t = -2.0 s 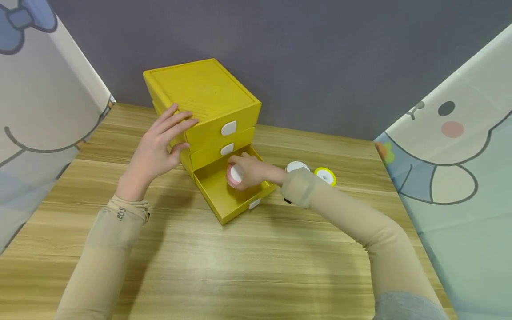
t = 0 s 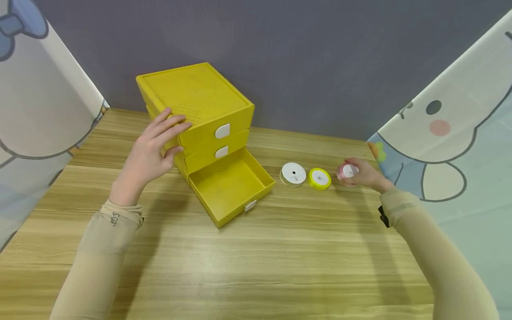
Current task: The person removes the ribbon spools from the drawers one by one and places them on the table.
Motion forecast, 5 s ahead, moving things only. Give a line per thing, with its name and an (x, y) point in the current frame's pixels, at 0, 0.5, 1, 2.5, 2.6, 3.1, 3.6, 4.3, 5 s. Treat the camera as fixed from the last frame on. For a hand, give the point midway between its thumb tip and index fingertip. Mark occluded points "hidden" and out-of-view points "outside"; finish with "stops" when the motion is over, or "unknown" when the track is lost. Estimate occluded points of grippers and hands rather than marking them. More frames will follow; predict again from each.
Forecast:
right hand: (347, 171) (346, 176) (342, 178) (322, 170) (315, 173) (284, 195) (261, 208) (246, 212) (239, 203)

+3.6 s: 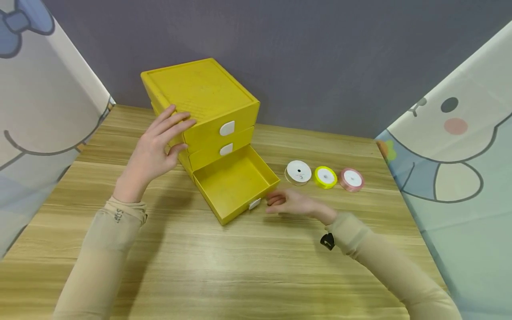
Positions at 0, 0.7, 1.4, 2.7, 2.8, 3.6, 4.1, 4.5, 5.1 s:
yellow plastic drawer with white handle: (235, 186) (235, 185) (232, 181) (224, 169) (224, 169) (221, 166) stops
right hand: (265, 207) (250, 211) (243, 201) (228, 176) (227, 175) (221, 170) stops

